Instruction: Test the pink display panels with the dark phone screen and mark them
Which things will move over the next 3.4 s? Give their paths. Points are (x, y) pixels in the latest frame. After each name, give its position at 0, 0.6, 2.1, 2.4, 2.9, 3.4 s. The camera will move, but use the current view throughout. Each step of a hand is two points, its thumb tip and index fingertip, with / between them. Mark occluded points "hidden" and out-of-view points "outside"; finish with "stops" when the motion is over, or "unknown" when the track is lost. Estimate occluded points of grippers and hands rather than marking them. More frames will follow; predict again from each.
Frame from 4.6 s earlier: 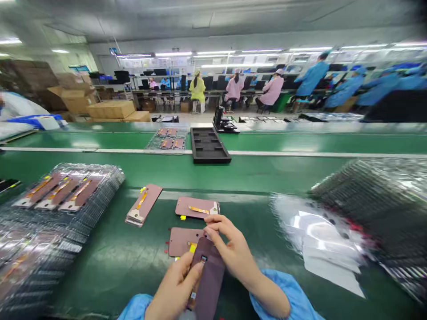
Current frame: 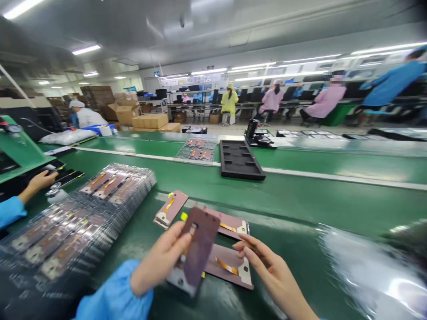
pink display panel: (193, 249) (222, 273) (206, 250) (195, 241) (213, 249) (217, 253)
left hand: (192, 233)/(197, 225) (222, 258)/(225, 250) (201, 231)/(203, 228) (186, 229)/(184, 213) (205, 247)/(201, 227) (162, 226)/(158, 212)
right hand: (246, 250)/(237, 238) (240, 271)/(230, 271) unknown

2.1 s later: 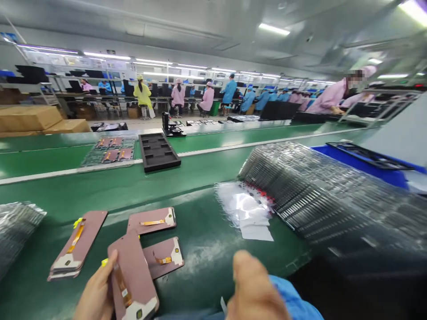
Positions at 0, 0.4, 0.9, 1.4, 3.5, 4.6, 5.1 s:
pink display panel: (132, 277) (118, 275) (143, 270) (158, 263) (154, 262) stops
pink display panel: outside outside outside outside (149, 292) (161, 296) (157, 286)
left hand: (125, 257)/(128, 251) (103, 269)/(98, 248) (127, 277)/(123, 253) (35, 310)/(32, 285) (149, 269)/(155, 258) (152, 285)/(170, 277) (153, 259)/(156, 279)

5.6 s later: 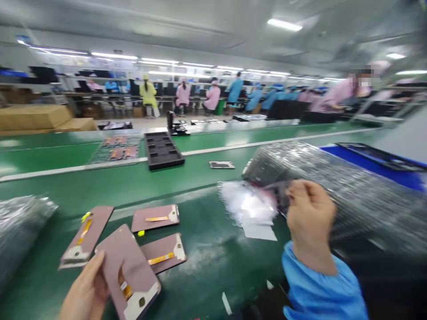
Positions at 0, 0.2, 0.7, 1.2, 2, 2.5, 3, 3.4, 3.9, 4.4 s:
pink display panel: (128, 271) (132, 266) (146, 265) (200, 225) (211, 215) (217, 209) (211, 206) (172, 216) (169, 236) (161, 254)
black and silver phone frame: (222, 164) (222, 164) (222, 164) (222, 164) (199, 167) (170, 162) (154, 223) (158, 259) (155, 261) (145, 259)
clear protective film: (268, 199) (257, 201) hidden hidden hidden hidden hidden hidden hidden hidden
left hand: (111, 254)/(113, 242) (117, 253)/(119, 237) (131, 253)/(135, 247) (179, 194)/(183, 200) (191, 174)/(188, 160) (170, 160)/(162, 154) (130, 214)/(136, 199) (135, 257)/(149, 224) (137, 258)/(151, 225) (144, 267)/(147, 225)
right hand: (294, 186)/(288, 186) (272, 182)/(270, 185) (218, 204)/(219, 204) (206, 204)/(180, 230) unknown

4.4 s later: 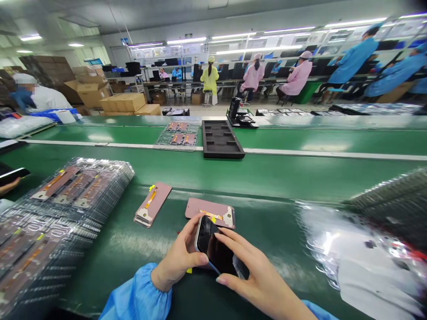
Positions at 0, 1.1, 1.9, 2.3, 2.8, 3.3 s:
pink display panel: (219, 252) (219, 251) (228, 250) (226, 247) (209, 240) (226, 210)
black and silver phone frame: (208, 253) (206, 250) (215, 240) (222, 245) (210, 241) (227, 211)
left hand: (205, 260)/(205, 215) (209, 263)/(207, 216) (210, 268)/(208, 216) (206, 256)/(208, 216) (180, 210)/(191, 209) (215, 247)/(209, 262)
right hand: (219, 278)/(215, 236) (217, 279)/(214, 237) (219, 277)/(214, 236) (214, 288)/(214, 234) (228, 251)/(220, 266) (240, 231)/(227, 226)

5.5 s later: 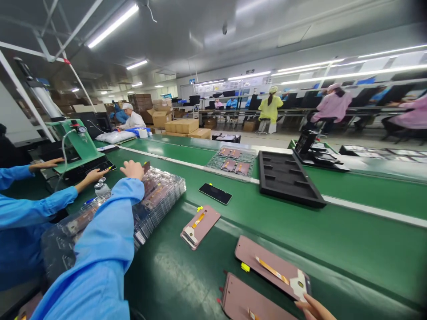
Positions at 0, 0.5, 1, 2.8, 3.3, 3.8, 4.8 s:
pink display panel: (144, 169) (265, 271) outside hidden (284, 291) outside outside
clear protective film: hidden hidden (295, 313) outside outside hidden hidden
left hand: (150, 163)/(147, 165) (270, 249)/(276, 249) (292, 305)/(289, 292) unknown

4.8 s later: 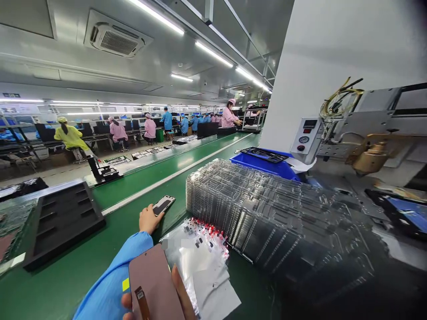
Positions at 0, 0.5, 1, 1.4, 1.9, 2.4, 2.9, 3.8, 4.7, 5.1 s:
pink display panel: (153, 289) outside outside hidden hidden hidden hidden hidden hidden hidden
black and silver phone frame: (162, 206) (61, 289) hidden hidden hidden hidden hidden hidden hidden hidden
left hand: (163, 212)/(153, 206) (55, 270)/(42, 251) unknown
right hand: (177, 272)/(123, 300) (169, 278)/(136, 283) outside unknown

